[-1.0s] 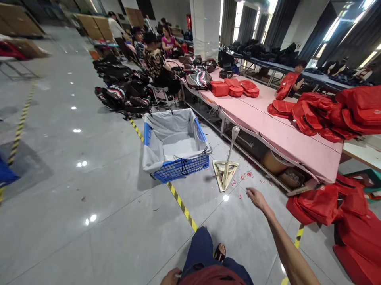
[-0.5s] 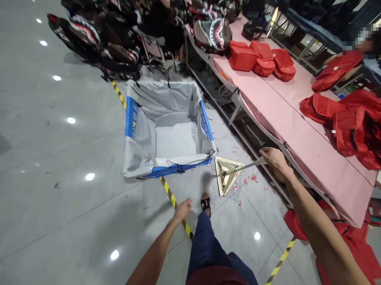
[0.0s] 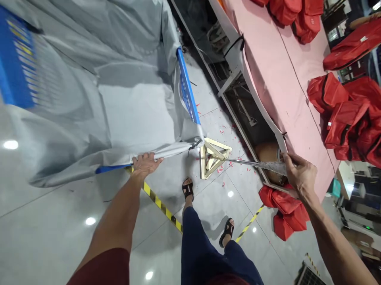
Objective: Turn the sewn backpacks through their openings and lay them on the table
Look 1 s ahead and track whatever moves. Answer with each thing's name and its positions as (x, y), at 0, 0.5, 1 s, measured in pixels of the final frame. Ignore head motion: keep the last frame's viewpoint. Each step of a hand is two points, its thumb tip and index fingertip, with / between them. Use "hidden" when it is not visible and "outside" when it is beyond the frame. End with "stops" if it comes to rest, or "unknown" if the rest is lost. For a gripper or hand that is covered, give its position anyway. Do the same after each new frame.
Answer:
blue basket with gray liner: (113, 99) (108, 99) (103, 115)
metal pole stand with triangular base: (235, 161) (236, 150) (225, 127)
left hand: (163, 156)/(154, 155) (158, 170)/(146, 169) (148, 190)/(135, 188)
right hand: (284, 155)/(282, 156) (283, 132)/(278, 133) (260, 77)/(257, 87)

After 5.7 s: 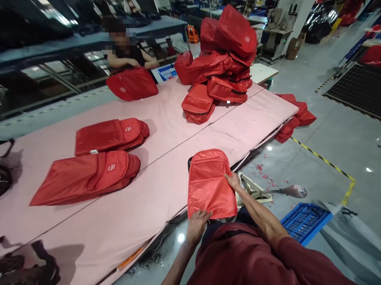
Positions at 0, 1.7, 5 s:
checkered backpack with red lining: (211, 184) (213, 191) (273, 197)
right hand: (224, 173)/(225, 174) (231, 188)/(223, 180) (313, 189)/(309, 194)

